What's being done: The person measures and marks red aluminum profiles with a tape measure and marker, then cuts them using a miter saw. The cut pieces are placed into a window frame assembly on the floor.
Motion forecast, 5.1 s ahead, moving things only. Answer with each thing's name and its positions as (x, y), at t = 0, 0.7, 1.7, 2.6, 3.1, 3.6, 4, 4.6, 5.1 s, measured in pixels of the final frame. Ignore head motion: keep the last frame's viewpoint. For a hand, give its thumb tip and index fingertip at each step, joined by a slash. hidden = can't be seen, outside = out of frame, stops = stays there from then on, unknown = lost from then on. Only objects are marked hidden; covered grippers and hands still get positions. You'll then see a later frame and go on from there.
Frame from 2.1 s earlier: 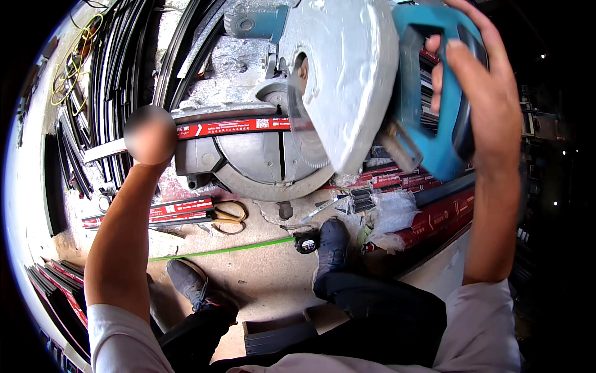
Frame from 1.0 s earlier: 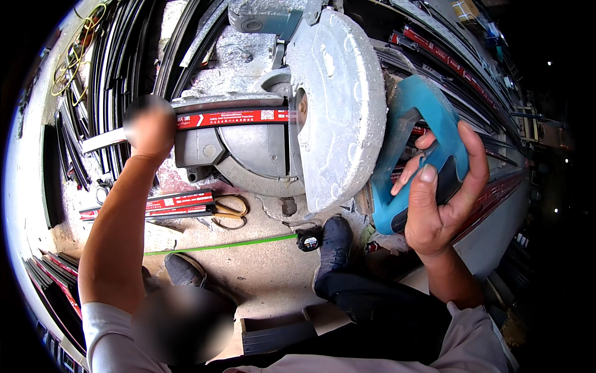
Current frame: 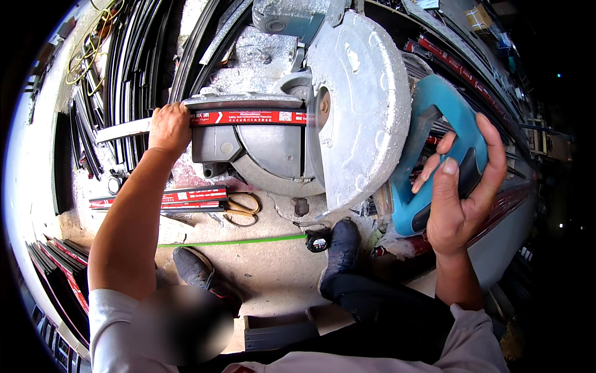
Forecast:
miter saw with teal handle: (368, 117) (368, 121) (510, 146) (474, 144) (463, 147) (440, 147) (448, 149) (400, 110) (395, 59)
short red aluminum profile: (203, 118) (203, 118) (190, 121) (175, 119) (178, 117) (177, 116) (178, 116) (159, 174) (152, 195)
left hand: (181, 116)/(182, 113) (180, 116)/(182, 112) (169, 122)/(170, 117) (166, 119)/(168, 117) (168, 117)/(168, 116) (168, 116)/(168, 115) (174, 121)/(172, 115) (144, 176)/(146, 167) (139, 196)/(142, 185)
right hand: (450, 162)/(480, 117) (433, 176)/(472, 134) (412, 175)/(446, 137) (393, 185)/(439, 152) (384, 193)/(435, 162) (370, 200)/(413, 176) (379, 196)/(409, 174) (483, 79)/(491, 40) (473, 13)/outside

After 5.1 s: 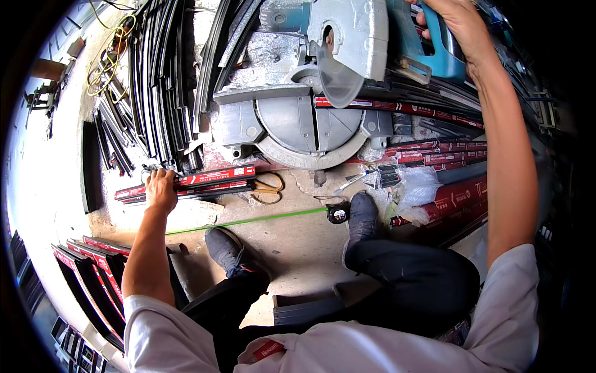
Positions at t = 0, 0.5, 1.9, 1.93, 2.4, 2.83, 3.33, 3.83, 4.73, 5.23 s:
miter saw with teal handle: (363, 42) (364, 14) (470, 96) stops
short red aluminum profile: (184, 183) (197, 178) (293, 251) stops
left hand: (170, 187)/(173, 177) (166, 194)/(163, 178) (231, 239)/(222, 225) (234, 237)/(226, 226) (253, 243)/(246, 234) (240, 256)/(233, 248) (170, 240)/(169, 238) (125, 255)/(132, 262) (115, 273)/(120, 276) (121, 240)/(125, 246)
right hand: outside outside (456, 162)/(453, 166) (453, 181)/(451, 183) (405, 251)/(414, 242) (325, 285)/(337, 279) (477, 275)/(477, 265) (394, 218)/(390, 218) (367, 198)/(368, 196) (401, 215)/(400, 215)

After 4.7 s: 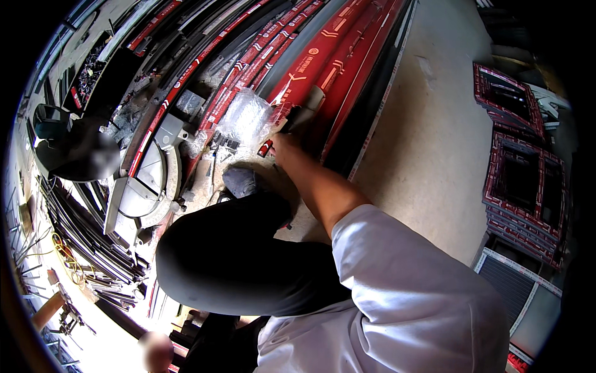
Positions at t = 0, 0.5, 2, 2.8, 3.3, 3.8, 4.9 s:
long red wrapped bundle of profiles: (335, 61) (335, 61) (335, 61) (348, 48) (353, 59) (363, 60) (376, 34)
left hand: (149, 356)/(157, 357) (149, 339)/(157, 341) (144, 342)/(153, 343) (147, 342)/(154, 338) (145, 343)/(154, 344) (147, 343)/(155, 341) (144, 340)/(152, 338)
right hand: (259, 155)/(259, 153) (288, 137)/(290, 137) (269, 118)/(275, 126) (315, 134)/(316, 132) (349, 148)/(350, 142) (357, 156)/(359, 154) (274, 194)/(273, 191)

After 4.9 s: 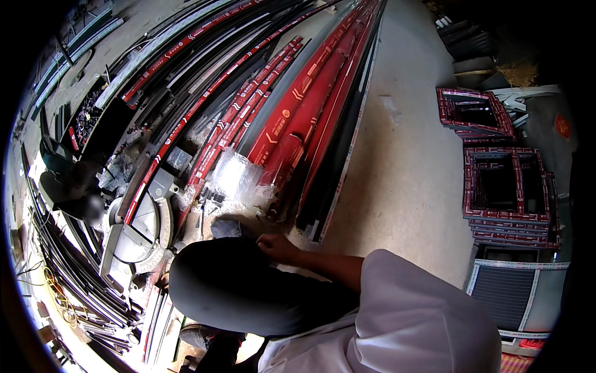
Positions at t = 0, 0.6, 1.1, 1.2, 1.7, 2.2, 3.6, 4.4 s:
left hand: outside outside (139, 370)/(141, 367) (138, 369)/(140, 365) (135, 360)/(135, 354) (131, 345)/(128, 334) (185, 363)/(191, 357) outside
right hand: (257, 242)/(257, 240) (244, 231)/(240, 236) (223, 229)/(213, 234) (219, 229)/(215, 236) (195, 270)/(185, 239) (206, 271)/(195, 248) (217, 221)/(209, 212) (194, 243)/(189, 225)

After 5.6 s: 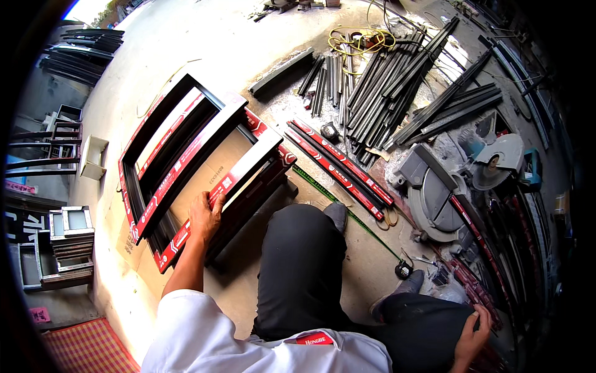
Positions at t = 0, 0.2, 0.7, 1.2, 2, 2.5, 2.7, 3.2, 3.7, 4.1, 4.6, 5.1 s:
black window frame with red film: (177, 149) (177, 149) (177, 149) (181, 154) (191, 169) (199, 179) (202, 177) (201, 182) (199, 176) (204, 173) stops
black tape measure with green blade: (404, 270) (404, 270) (404, 270) (404, 270) (404, 270) (404, 270) (404, 270) (404, 270) (404, 270) (404, 270) (397, 268) (388, 271)
left hand: (222, 196)/(210, 197) (226, 203)/(212, 203) (232, 212)/(218, 211) (206, 190)/(187, 179) (215, 206)/(196, 207) (223, 224)/(203, 223) (224, 227)/(204, 224) (207, 240)/(195, 232) (208, 242)/(196, 232) (222, 209)/(212, 190) (356, 225)/(353, 210) (347, 216)/(335, 207)

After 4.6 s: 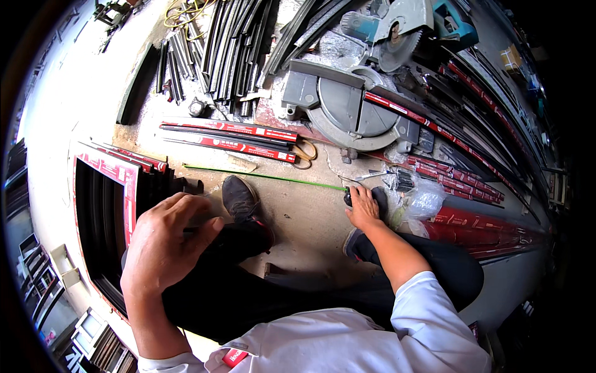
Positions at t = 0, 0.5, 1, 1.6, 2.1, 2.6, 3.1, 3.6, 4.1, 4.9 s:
black tape measure with green blade: (350, 197) (341, 205) (322, 198) (250, 228) (226, 233) (206, 230) (199, 226) (193, 227) stops
left hand: (212, 220)/(203, 204) (202, 213)/(193, 207) (112, 194)/(127, 193) (102, 180)/(117, 175) (116, 171)/(125, 174) (118, 171)/(128, 176) stops
right hand: (348, 210)/(353, 189) (339, 216)/(345, 199) (314, 208)/(322, 191) (247, 244)/(250, 204) (225, 247)/(227, 207) (207, 243)/(205, 204) (202, 239)/(198, 199) (199, 238)/(185, 193) (197, 238)/(174, 195) (201, 237)/(180, 196)

